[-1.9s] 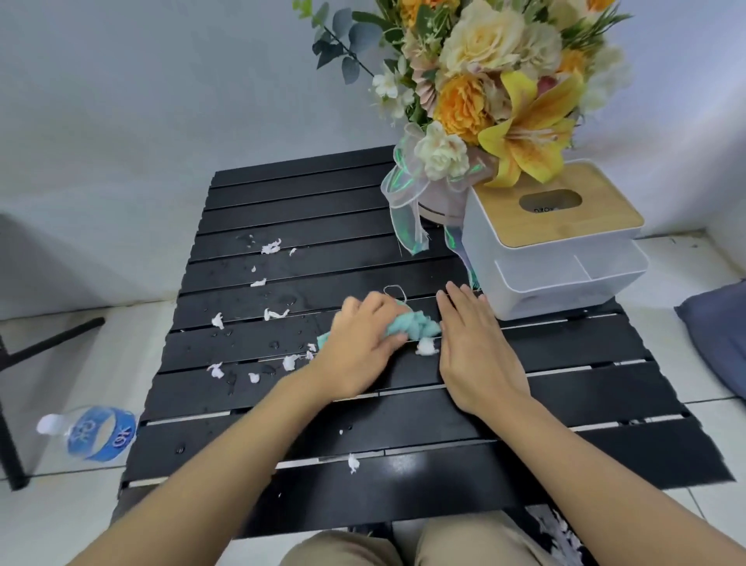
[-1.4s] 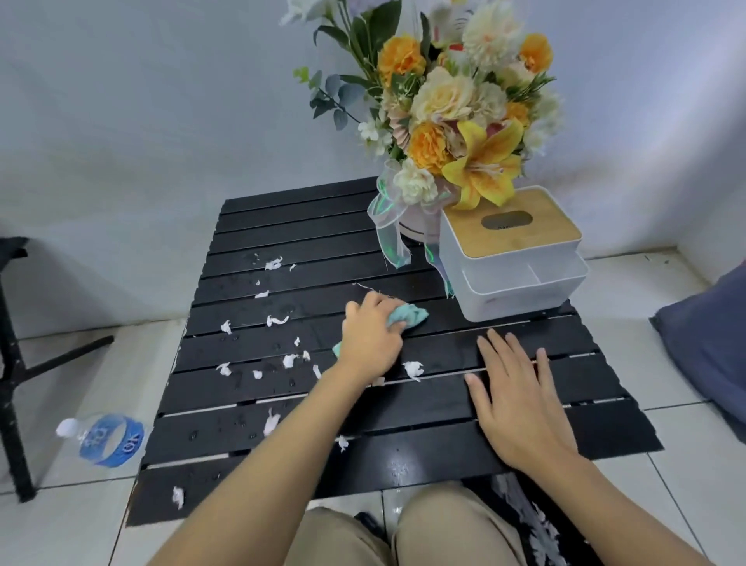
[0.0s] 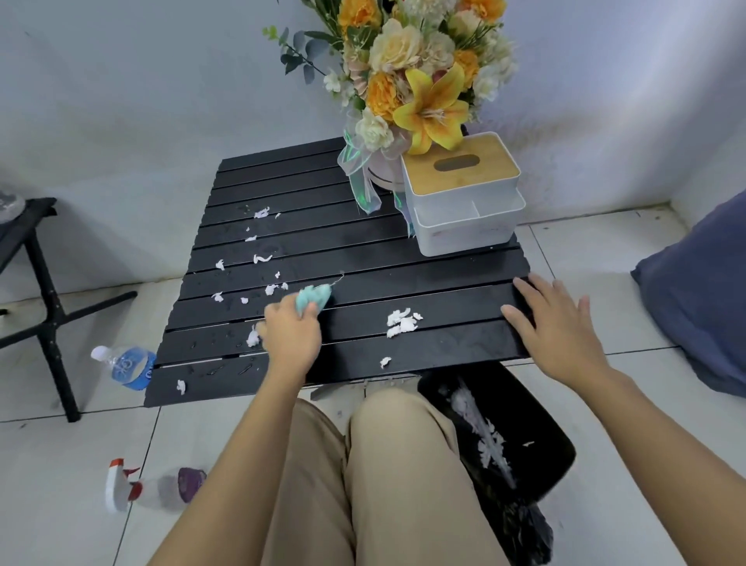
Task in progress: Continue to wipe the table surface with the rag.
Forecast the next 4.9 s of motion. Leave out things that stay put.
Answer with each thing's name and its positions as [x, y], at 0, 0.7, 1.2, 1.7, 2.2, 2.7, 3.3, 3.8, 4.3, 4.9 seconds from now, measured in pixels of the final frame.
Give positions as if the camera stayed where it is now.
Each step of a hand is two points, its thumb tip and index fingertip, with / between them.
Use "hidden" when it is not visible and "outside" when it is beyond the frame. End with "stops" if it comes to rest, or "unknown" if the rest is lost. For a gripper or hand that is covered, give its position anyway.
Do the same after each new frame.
teal cleaning rag: [310, 300] [386, 291] [406, 278] [454, 296] [484, 312] [513, 368] [259, 307] [186, 183] [272, 198] [304, 192]
crumpled white tissue scrap: [402, 321] [402, 321] [402, 321] [494, 392] hidden hidden hidden hidden hidden hidden
left hand: [313, 306]/[307, 299] [384, 300]/[376, 297] [405, 286]/[398, 283] [449, 300]/[445, 287] [477, 311]/[484, 305] [513, 372]/[523, 354] [270, 290]/[275, 294] [192, 170]/[192, 179] [273, 201]/[269, 203] [308, 194]/[304, 198]
right hand: [510, 306]/[520, 282] [520, 305]/[523, 281] [526, 305]/[526, 274] [525, 306]/[525, 276] [524, 305]/[525, 277] [526, 304]/[525, 275] [418, 288]/[410, 267] [343, 231]/[350, 217] stops

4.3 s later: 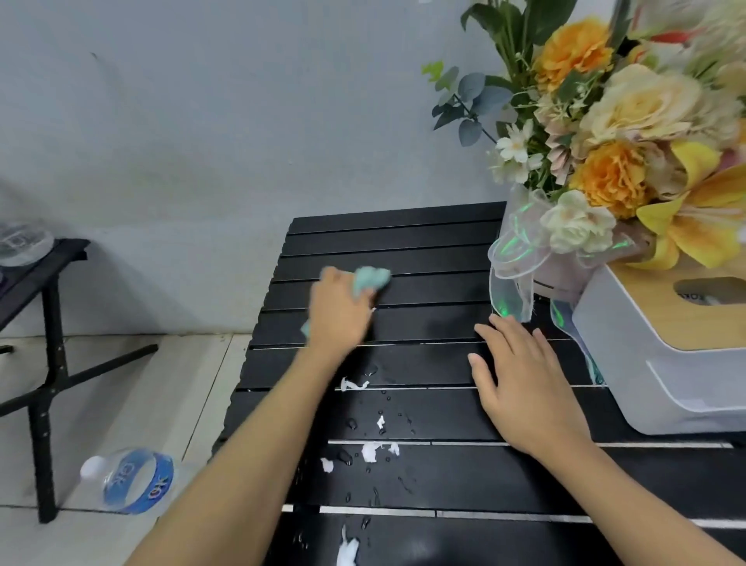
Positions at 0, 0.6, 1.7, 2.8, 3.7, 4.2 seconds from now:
teal cleaning rag: [364, 284] [412, 284] [468, 292] [439, 308] [378, 313] [417, 315]
crumpled white tissue scrap: [350, 304] [350, 304] [437, 349] [524, 491] stops
left hand: [367, 289]/[356, 288] [419, 287]/[412, 290] [466, 301]/[470, 288] [433, 317]/[428, 305] [368, 332]/[355, 318] [404, 329]/[393, 313]
right hand: [479, 354]/[480, 330] [477, 355]/[479, 327] [481, 353]/[489, 331] [490, 352]/[492, 333] [564, 457]/[562, 408] [564, 456]/[561, 402]

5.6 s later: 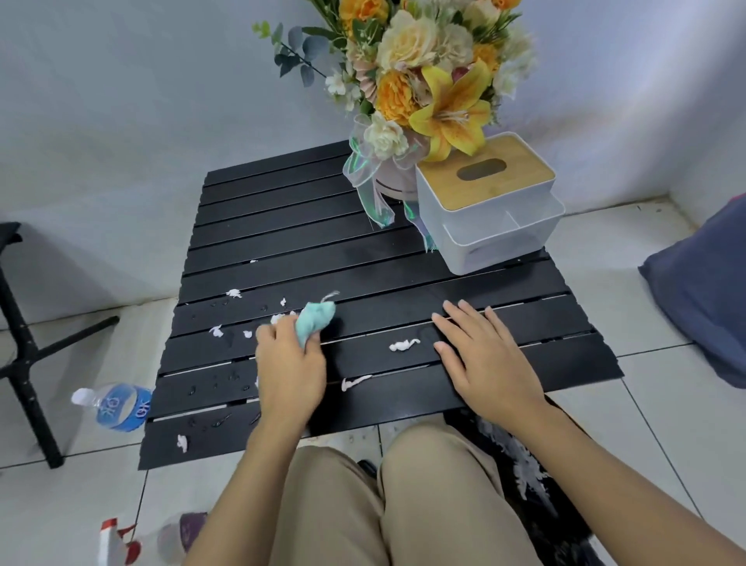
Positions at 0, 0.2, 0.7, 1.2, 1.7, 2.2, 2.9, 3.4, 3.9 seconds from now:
teal cleaning rag: [312, 320] [366, 328] [368, 324] [406, 302] [496, 317] [509, 336] [518, 341] [365, 394] [154, 407]
crumpled white tissue scrap: [403, 344] [403, 344] [403, 344] [403, 344] [403, 344] [512, 374] hidden hidden hidden
thin white tissue scrap: [354, 382] [354, 382] [354, 382] [354, 382] [354, 382] [516, 386] hidden hidden hidden
left hand: [311, 331]/[302, 316] [373, 349]/[354, 336] [367, 340]/[352, 324] [406, 312]/[402, 302] [493, 325]/[489, 313] [502, 343]/[498, 331] [507, 355]/[507, 329] [372, 383]/[375, 383] [159, 423]/[150, 424]
right hand: [442, 344]/[436, 320] [448, 342]/[439, 320] [518, 335]/[528, 309] [556, 333]/[572, 298] [562, 338]/[575, 302] [559, 332]/[571, 296] [565, 330]/[570, 297] [517, 342]/[513, 316] [366, 319]/[375, 293]

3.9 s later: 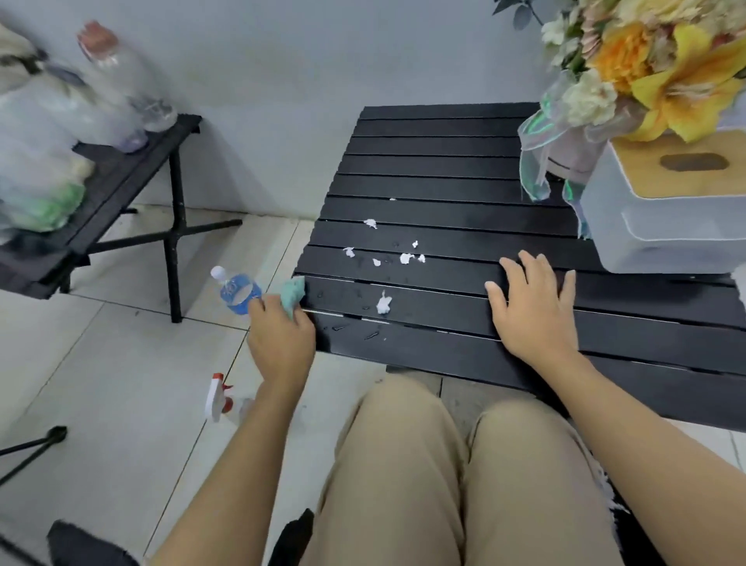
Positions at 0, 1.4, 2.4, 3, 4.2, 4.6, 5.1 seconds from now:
teal cleaning rag: [291, 295] [345, 300] [310, 275] [351, 252] [397, 256] [365, 218] [350, 211]
small white tissue scrap: [369, 223] [369, 223] [369, 223] [369, 223] [412, 233] [417, 239] [417, 239]
small white tissue scrap: [406, 258] [406, 258] [406, 258] [406, 258] [426, 273] stops
left hand: [293, 310]/[284, 308] [339, 289]/[337, 280] [320, 287]/[301, 276] [359, 270]/[340, 253] [394, 262]/[397, 238] [365, 232]/[366, 215] [351, 226]/[351, 212]
right hand: [496, 284]/[509, 262] [495, 283]/[508, 264] [494, 283]/[500, 267] [494, 284]/[499, 269] [489, 263]/[501, 253] stops

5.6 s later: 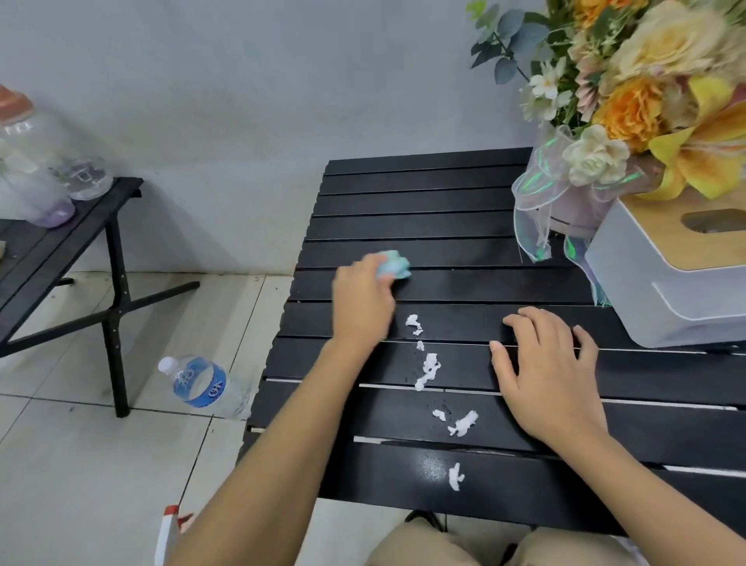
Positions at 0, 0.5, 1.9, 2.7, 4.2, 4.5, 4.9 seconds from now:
teal cleaning rag: [390, 266] [369, 262] [389, 221] [436, 261] [494, 357] [373, 391] [524, 402]
left hand: [384, 277]/[384, 264] [368, 274]/[366, 255] [396, 226]/[396, 230] [423, 266]/[446, 252] [490, 376]/[500, 358] [373, 404]/[366, 395] [524, 386]/[531, 402]
right hand: [503, 347]/[514, 331] [504, 346]/[513, 330] [504, 346]/[513, 330] [505, 344]/[512, 332] [646, 431]/[647, 384] [644, 429]/[646, 383] [696, 425]/[694, 387]

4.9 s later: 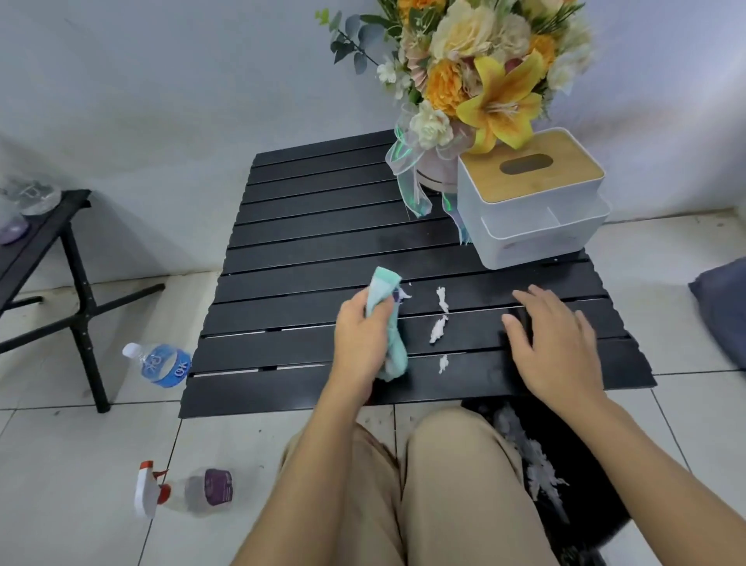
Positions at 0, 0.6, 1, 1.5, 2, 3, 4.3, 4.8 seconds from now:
teal cleaning rag: [386, 315] [467, 307] [466, 289] [458, 316] [491, 290] [531, 306] [594, 351] [529, 346]
long white tissue scrap: [438, 330] [480, 345] [481, 347] [481, 347] [481, 347] hidden hidden hidden
small white tissue scrap: [443, 300] [498, 323] [509, 328] [509, 328] [509, 328] hidden hidden hidden
left hand: [385, 304]/[391, 315] [473, 305]/[478, 313] [458, 306]/[449, 276] [460, 336]/[436, 313] [488, 307]/[474, 279] [526, 317]/[527, 300] [580, 362]/[575, 333] [545, 325]/[542, 291]
right hand: [513, 316]/[519, 292] [558, 321]/[571, 294] [616, 331]/[617, 304] [619, 331]/[620, 305] [615, 334]/[617, 305] [617, 333]/[616, 305] [621, 329]/[616, 302] [611, 314]/[613, 292]

